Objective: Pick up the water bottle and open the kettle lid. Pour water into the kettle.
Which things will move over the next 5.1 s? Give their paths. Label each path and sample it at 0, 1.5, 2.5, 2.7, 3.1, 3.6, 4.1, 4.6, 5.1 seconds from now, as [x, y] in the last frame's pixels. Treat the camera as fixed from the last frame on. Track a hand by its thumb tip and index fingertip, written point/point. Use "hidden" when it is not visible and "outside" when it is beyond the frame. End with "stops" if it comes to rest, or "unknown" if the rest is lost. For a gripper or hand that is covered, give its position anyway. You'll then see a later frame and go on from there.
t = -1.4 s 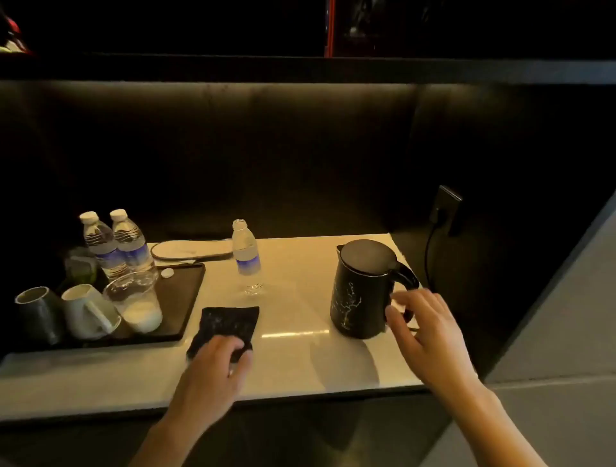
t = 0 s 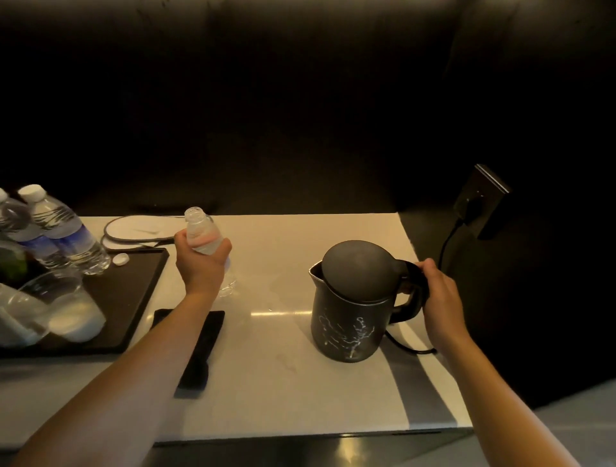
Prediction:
uncapped clear water bottle: [210, 250] [259, 309] [258, 282] [267, 272] [268, 260] [267, 248] [264, 243] stops
left hand: [229, 240]/[197, 227] [285, 305]/[256, 279] [283, 286]/[267, 252] [296, 280]/[287, 240] [301, 278]/[304, 229] [298, 270]/[302, 231] [294, 269]/[298, 229] [293, 266]/[299, 227] unknown
right hand: [426, 261]/[398, 278] [415, 253]/[399, 250] [408, 262]/[393, 248] [411, 263]/[393, 250] [409, 264]/[394, 247] [416, 262]/[395, 246] [415, 259]/[397, 239] [410, 259]/[400, 241] unknown

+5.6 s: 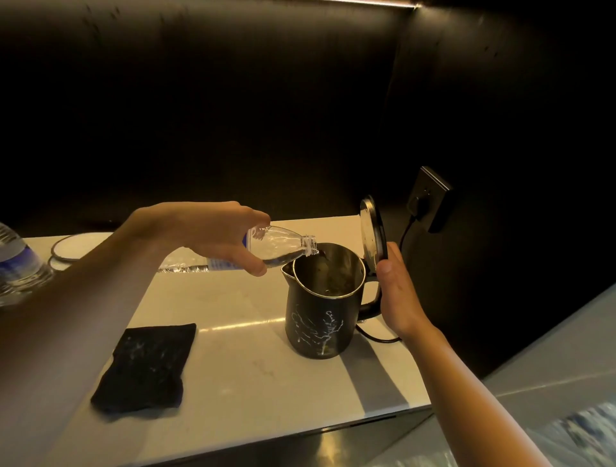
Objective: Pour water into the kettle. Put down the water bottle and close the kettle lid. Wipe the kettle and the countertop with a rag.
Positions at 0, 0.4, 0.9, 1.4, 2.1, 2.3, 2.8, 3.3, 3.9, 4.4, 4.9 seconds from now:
uncapped clear water bottle: [238, 249] [238, 264] [192, 261] [178, 267] stops
black rag: [146, 368] [146, 368] [146, 368] [146, 368] [146, 368] [146, 368] [146, 368] [146, 368] [142, 368] [145, 365] [216, 327]
left hand: [270, 274]/[268, 239] [278, 268]/[270, 240] [212, 252]/[195, 241] [198, 258]/[173, 243] [300, 302]/[288, 265] [309, 302]/[301, 268] [310, 306]/[303, 276] [309, 305]/[303, 273] [177, 338]/[160, 322] [178, 349]/[170, 333] [198, 310]/[209, 296]
right hand: [371, 256]/[359, 247] [374, 250]/[358, 236] [373, 255]/[354, 239] [372, 256]/[354, 239] [385, 243]/[370, 223] [381, 242]/[367, 224] [334, 270]/[338, 233] [326, 279]/[332, 239] [312, 282]/[329, 239] [314, 277]/[336, 243] [312, 275]/[340, 244]

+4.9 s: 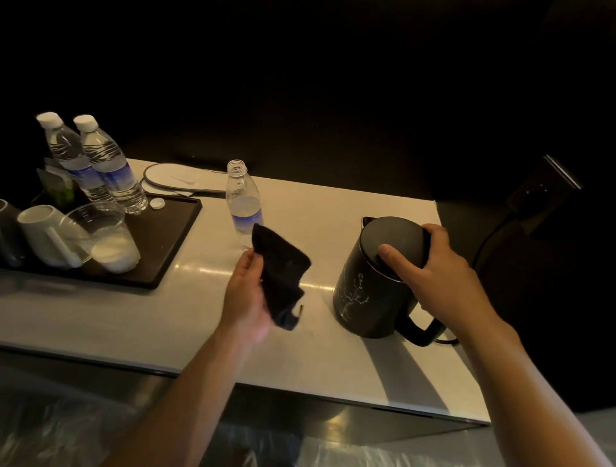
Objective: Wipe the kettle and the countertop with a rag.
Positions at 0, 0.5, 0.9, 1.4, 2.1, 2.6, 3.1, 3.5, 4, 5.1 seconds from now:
black rag: [280, 274] [365, 244] [344, 265] [316, 235] [320, 240] [317, 233] [319, 262] [321, 264] [335, 274] [296, 312]
left hand: [259, 256]/[270, 245] [369, 276]/[352, 240] [338, 269]/[342, 250] [372, 269]/[356, 242] [343, 254]/[359, 243] [342, 248]/[363, 252] [358, 241]/[371, 257] [349, 248]/[370, 257] [337, 278]/[350, 267] [263, 290]/[282, 283]
right hand: [383, 250]/[417, 225] [384, 247]/[417, 223] [384, 250]/[416, 224] [383, 250]/[416, 222] [393, 252]/[412, 214] [391, 253]/[396, 211] [392, 254]/[396, 210] [388, 252]/[399, 213] [384, 254]/[410, 219] [388, 250]/[421, 227]

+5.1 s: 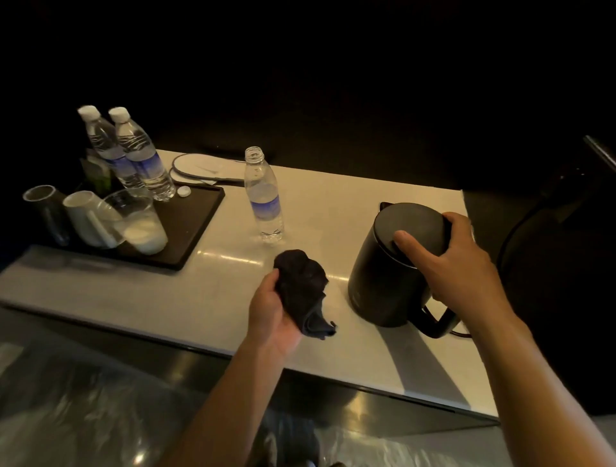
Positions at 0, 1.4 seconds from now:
black rag: [303, 292] [219, 264]
left hand: [276, 274]/[296, 268] [250, 260]/[237, 234]
right hand: [399, 235]/[438, 213] [403, 236]/[425, 197]

